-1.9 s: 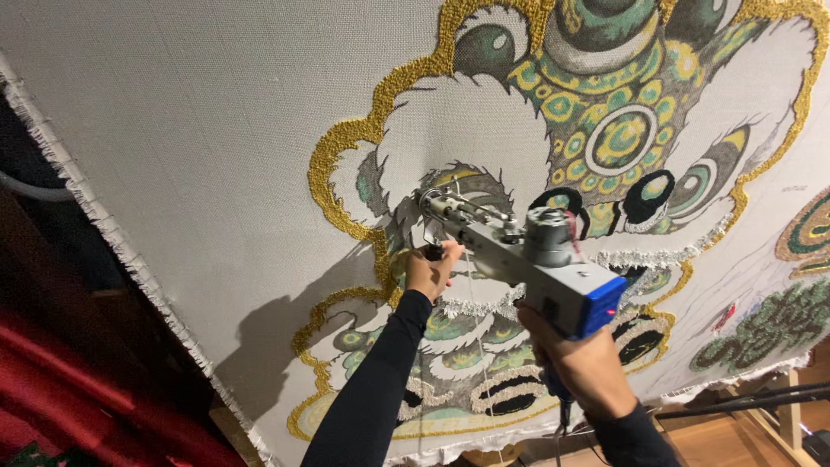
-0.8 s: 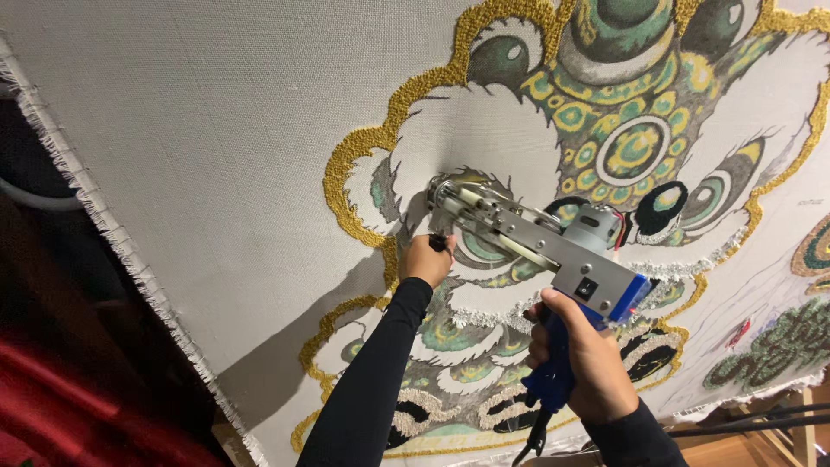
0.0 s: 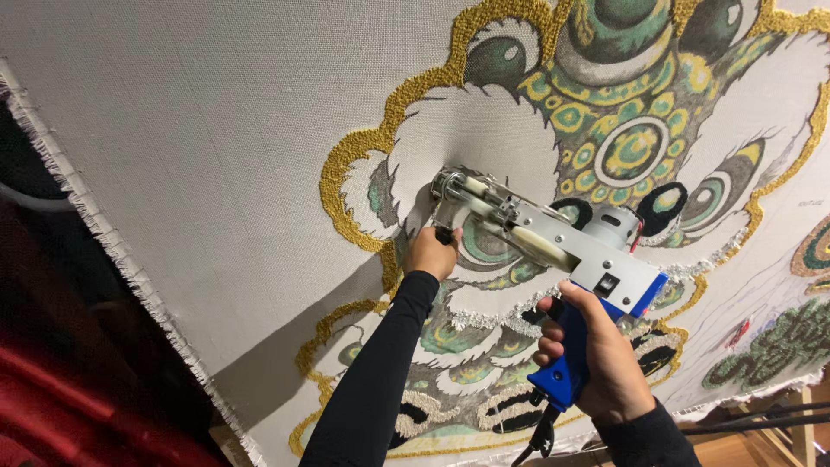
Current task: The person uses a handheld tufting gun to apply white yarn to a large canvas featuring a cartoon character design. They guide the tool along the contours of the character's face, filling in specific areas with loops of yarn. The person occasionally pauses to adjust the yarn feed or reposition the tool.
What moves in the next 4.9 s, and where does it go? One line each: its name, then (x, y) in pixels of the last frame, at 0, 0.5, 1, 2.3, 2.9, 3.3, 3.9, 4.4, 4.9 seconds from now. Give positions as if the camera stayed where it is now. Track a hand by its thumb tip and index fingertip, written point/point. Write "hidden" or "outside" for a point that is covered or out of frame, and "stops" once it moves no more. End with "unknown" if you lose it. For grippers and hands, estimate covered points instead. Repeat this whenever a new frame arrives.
silver and blue tufting gun: (564, 250) (617, 266) (637, 285) (571, 277) (530, 259) (542, 252) (550, 245) (575, 249) (627, 273)
left hand: (461, 232)/(447, 244) (510, 260)/(506, 250) (518, 277)/(515, 279) (478, 276)/(472, 273) (446, 241)/(436, 259) (445, 237)/(434, 253) (447, 231)/(437, 251) (471, 237)/(456, 249) (513, 261)/(513, 265)
right hand: (567, 287)/(542, 309) (649, 316)/(597, 322) (677, 347)/(619, 345) (587, 330)/(556, 339) (520, 305)/(515, 321) (532, 298)/(510, 317) (545, 288)/(525, 313) (574, 295)/(538, 308) (658, 349)/(612, 339)

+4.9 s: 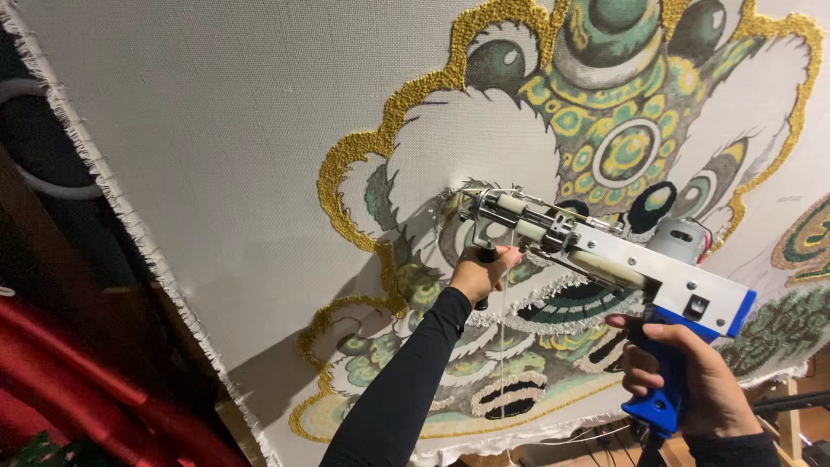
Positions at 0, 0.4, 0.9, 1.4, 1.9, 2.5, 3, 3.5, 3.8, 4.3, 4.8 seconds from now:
silver and blue tufting gun: (622, 263) (639, 280) (612, 286) (612, 286) (606, 289) (598, 280) (541, 257) (541, 255) (547, 252) (567, 248) (629, 274)
left hand: (516, 255)/(516, 258) (526, 268)/(525, 262) (508, 277)/(498, 286) (502, 273)/(500, 262) (498, 274)/(498, 268) (491, 265)/(493, 258) (463, 246)/(461, 250) (444, 240)/(438, 257) (449, 237)/(443, 251) (470, 236)/(460, 247) (518, 264)/(517, 262)
right hand: (651, 331)/(609, 324) (662, 355)/(619, 345) (631, 360)/(590, 344) (630, 359)/(590, 344) (625, 362)/(587, 350) (614, 348)/(579, 341) (544, 319)/(534, 317) (529, 314)/(516, 314) (535, 312)/(520, 313) (565, 310)/(538, 304) (657, 352)/(615, 337)

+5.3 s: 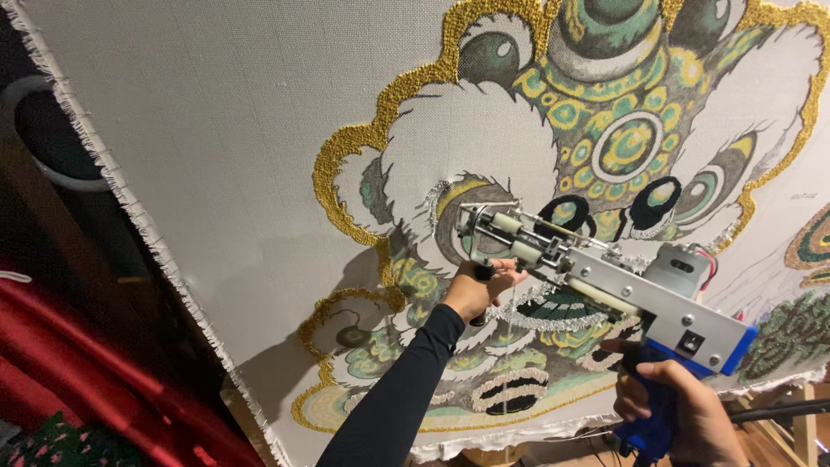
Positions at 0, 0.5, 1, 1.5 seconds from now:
silver and blue tufting gun: (626, 291) (629, 306) (628, 318) (618, 324)
left hand: (518, 274)/(516, 266) (442, 230)/(427, 220) (429, 229)/(410, 199) (428, 239)/(417, 233)
right hand: (643, 364)/(619, 365) (650, 386)/(614, 360) (644, 398)/(608, 370) (635, 403)/(600, 377)

